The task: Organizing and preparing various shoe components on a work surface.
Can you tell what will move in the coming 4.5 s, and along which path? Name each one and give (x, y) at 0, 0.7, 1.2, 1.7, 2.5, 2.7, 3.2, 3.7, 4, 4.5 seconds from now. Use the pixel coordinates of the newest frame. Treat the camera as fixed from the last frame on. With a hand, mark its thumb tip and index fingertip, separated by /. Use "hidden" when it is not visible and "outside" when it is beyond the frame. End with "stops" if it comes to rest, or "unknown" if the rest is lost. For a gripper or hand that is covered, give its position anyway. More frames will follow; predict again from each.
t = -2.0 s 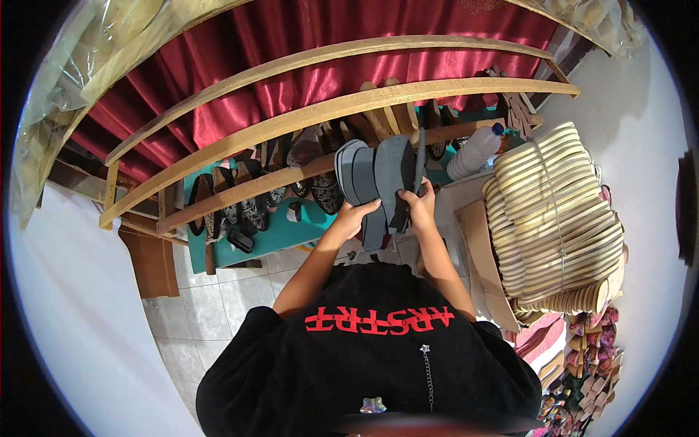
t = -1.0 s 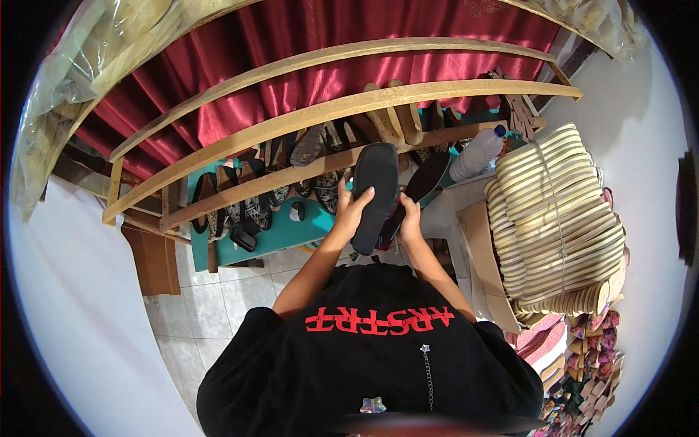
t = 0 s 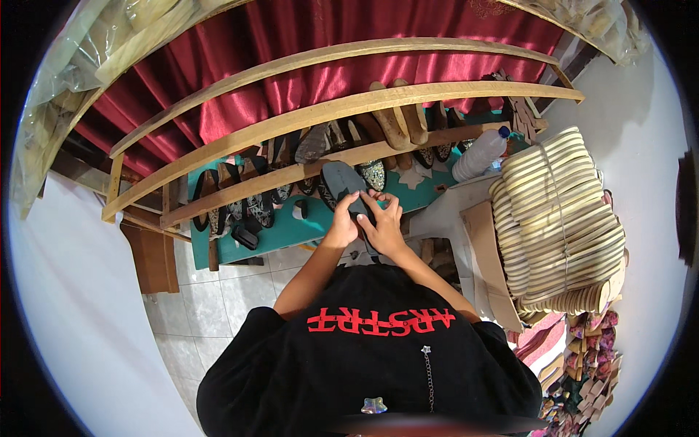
stack of dark soles: (352, 199) (304, 212) (277, 235) (312, 228) (314, 210) (320, 206) (330, 208) stops
single dark sole: (313, 142) (310, 147) (314, 156) (312, 223) (311, 209) (319, 203) (338, 202) (334, 205) (338, 205) (363, 193)
left hand: (356, 194)/(371, 187) (301, 202)/(313, 192) (261, 226)/(285, 216) (284, 208)/(313, 204) (310, 198)/(324, 194) (319, 199)/(326, 193) (325, 200)/(334, 196) (317, 199)/(337, 191) (316, 201)/(334, 193) (324, 216)/(335, 204)
right hand: (360, 220)/(372, 194) (323, 152)/(341, 142) (329, 155)/(334, 148) (330, 192)/(325, 194) (335, 218)/(341, 198) (334, 209)/(337, 200) (355, 195)/(361, 189) (348, 206)/(354, 191) (355, 204)/(362, 191) (375, 190)/(381, 181)

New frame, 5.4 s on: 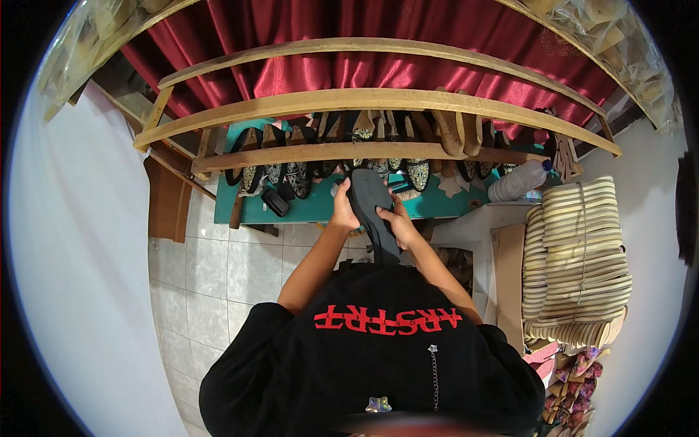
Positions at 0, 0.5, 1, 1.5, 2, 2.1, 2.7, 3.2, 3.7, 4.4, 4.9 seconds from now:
stack of dark soles: (374, 211) (355, 212) (343, 208) (356, 155) (394, 133) (403, 130) (412, 119) (416, 121) (419, 129) stops
patterned block heel: (339, 189) (339, 189) (339, 189) (339, 189) (339, 189) (339, 189) (339, 189) (339, 189) (337, 187) (454, 321) outside
left hand: (350, 179)/(375, 174) (338, 193)/(348, 182) (315, 178)/(315, 171) (324, 115)/(335, 114) (386, 128)/(386, 125) (394, 120)/(392, 117) (396, 108)/(400, 109) (358, 197)/(355, 191) (346, 200)/(335, 180) (440, 326)/(451, 312) outside
right hand: (377, 209)/(385, 195) (355, 253)/(381, 209) (351, 243)/(365, 196) (366, 193)/(373, 165) (395, 170)/(419, 146) (398, 164)/(425, 142) (403, 145)/(429, 139) (405, 137)/(432, 131) (383, 230)/(392, 211) (448, 319)/(463, 314) outside

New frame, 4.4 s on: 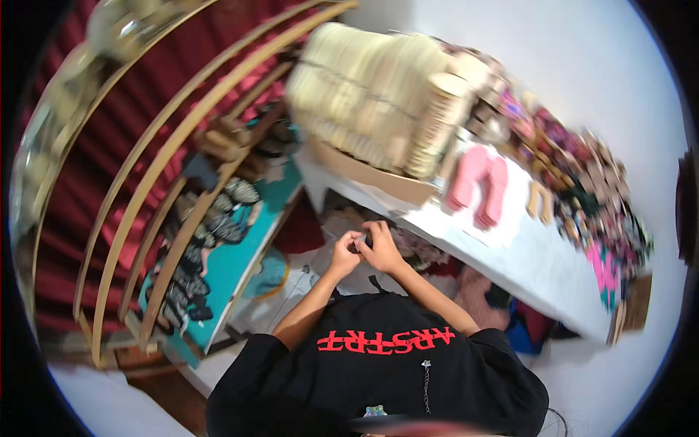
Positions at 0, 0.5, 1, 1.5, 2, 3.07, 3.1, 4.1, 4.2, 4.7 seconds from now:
patterned block heel: (362, 239) (525, 302) (565, 289) (568, 273) (555, 259) hidden hidden hidden hidden hidden
beige insole stack: (534, 199) (534, 199) (534, 199) (534, 199) (534, 199) (532, 192) (532, 192) (531, 195) (531, 191) (523, 184)
beige insole stack: (547, 205) (547, 205) (547, 205) (547, 205) (547, 205) (543, 198) (543, 197) (544, 203) (545, 201) (533, 199)
left hand: (370, 254)/(363, 237) (510, 305)/(519, 289) (548, 294)/(554, 282) (555, 274)/(557, 270) (530, 228)/(524, 215) (529, 203)/(523, 189) (528, 202)/(522, 188) (531, 194)/(519, 173) (532, 189)/(518, 169) (521, 191)/(515, 172)
right hand: (360, 244)/(367, 227) (517, 298)/(524, 294) (554, 288)/(563, 287) (558, 273)/(564, 271) (549, 261)/(551, 252) (529, 206)/(541, 207) (529, 206)/(541, 207) (535, 207)/(544, 208) (535, 205)/(543, 206) (525, 202)/(532, 204)

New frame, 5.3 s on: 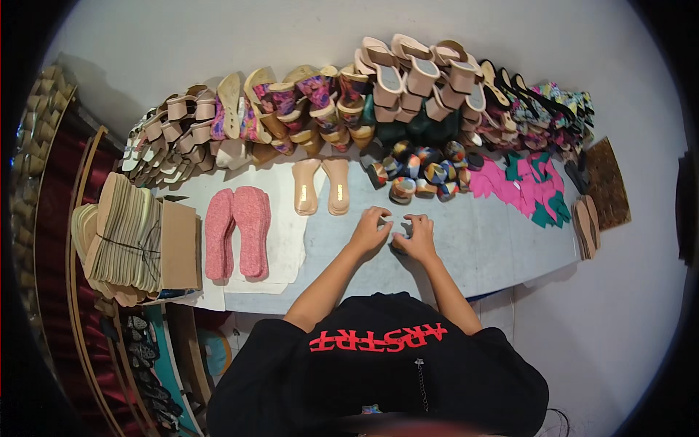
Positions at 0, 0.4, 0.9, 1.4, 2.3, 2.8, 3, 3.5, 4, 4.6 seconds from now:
patterned block heel: (402, 229) (424, 233) (474, 253) stops
patterned block heel: (377, 174) (377, 174) (372, 168) (372, 175) (374, 190) stops
cluster of patterned block heels: (429, 169) (429, 169) (429, 169) (424, 172) (426, 189) (423, 191) (423, 194) (424, 233) (437, 222) (438, 242)
left hand: (389, 224)/(386, 215) (406, 234)/(406, 222) (377, 169)/(362, 159) (382, 179)/(374, 168) (409, 174)/(399, 171) (409, 178)/(401, 173) (407, 177)/(400, 174) (405, 207)/(395, 211) (444, 174)/(438, 162) (444, 190)/(441, 189)
right hand: (396, 236)/(405, 220) (417, 244)/(426, 226) (453, 203)/(459, 188) (407, 166)/(413, 147) (427, 171)/(429, 159) (421, 170)/(421, 165) (416, 174)/(416, 169) (418, 205)/(418, 203) (441, 184)/(440, 167) (470, 173)/(471, 157)

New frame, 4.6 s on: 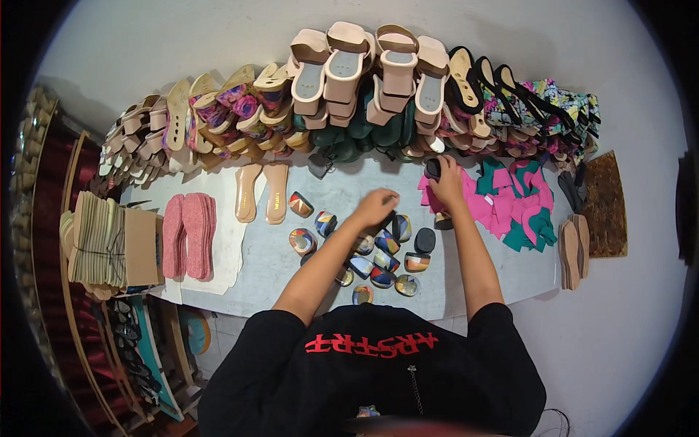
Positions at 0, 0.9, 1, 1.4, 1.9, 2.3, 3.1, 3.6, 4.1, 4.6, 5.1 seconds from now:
patterned block heel: (434, 169) (448, 170) (456, 173) (457, 189) (440, 223) (447, 208) (415, 168) (363, 175) (343, 184) (339, 183) (333, 176)
gray block heel: (319, 165) (319, 165) (319, 165) (319, 165) (319, 165) (319, 165) (319, 165) (316, 171) (312, 173) (299, 171) (306, 172)
patterned block heel: (325, 223) (325, 223) (325, 223) (325, 223) (325, 223) (340, 182) (328, 208) (321, 226) stops
pink fabric pieces: (442, 191) (424, 189) (428, 190) (430, 188) (454, 187) (447, 187) stops
left hand: (395, 201)/(393, 198) (320, 184)/(309, 162) (322, 182)/(311, 161) (413, 197)/(405, 179) (440, 192)/(436, 173) (388, 183)/(377, 163) (337, 222)/(337, 214) (322, 187)/(308, 168) (310, 184)/(312, 160) (304, 188)/(310, 158) (311, 187)/(306, 159)
right hand: (432, 182)/(435, 162) (439, 174)/(457, 161) (446, 173)/(462, 164) (453, 184)/(452, 186) (444, 212)/(436, 212) (447, 201)/(445, 196) (403, 168)/(406, 166) (355, 179)/(369, 169) (342, 194)/(354, 175) (335, 196)/(352, 175) (328, 186)/(347, 171)

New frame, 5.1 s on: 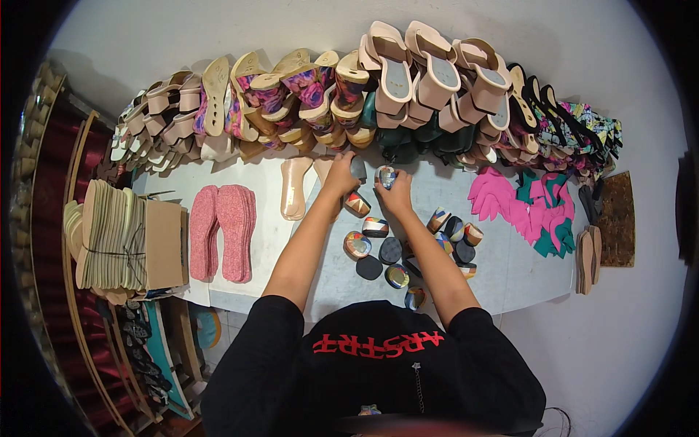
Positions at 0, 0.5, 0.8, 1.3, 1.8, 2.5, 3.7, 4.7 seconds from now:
patterned block heel: (357, 204) (357, 204) (357, 204) (357, 204) (359, 201) (390, 186) (394, 177) (394, 177)
patterned block heel: (390, 250) (390, 250) (390, 250) (390, 250) (390, 250) (390, 250) (390, 250) (420, 231)
left hand: (360, 185)/(355, 156) (350, 180)/(353, 157) (353, 183)/(357, 160) (352, 188)/(349, 169) (358, 217)/(355, 190) (381, 195)/(378, 179) (375, 191)/(370, 165) (365, 270)/(375, 256)
right hand: (378, 185)/(396, 171) (377, 184)/(387, 166) (377, 170)/(387, 170) (371, 187)/(389, 175) (370, 199)/(368, 193) (397, 188)/(401, 184) (396, 196)/(409, 183) (435, 228)/(419, 214)

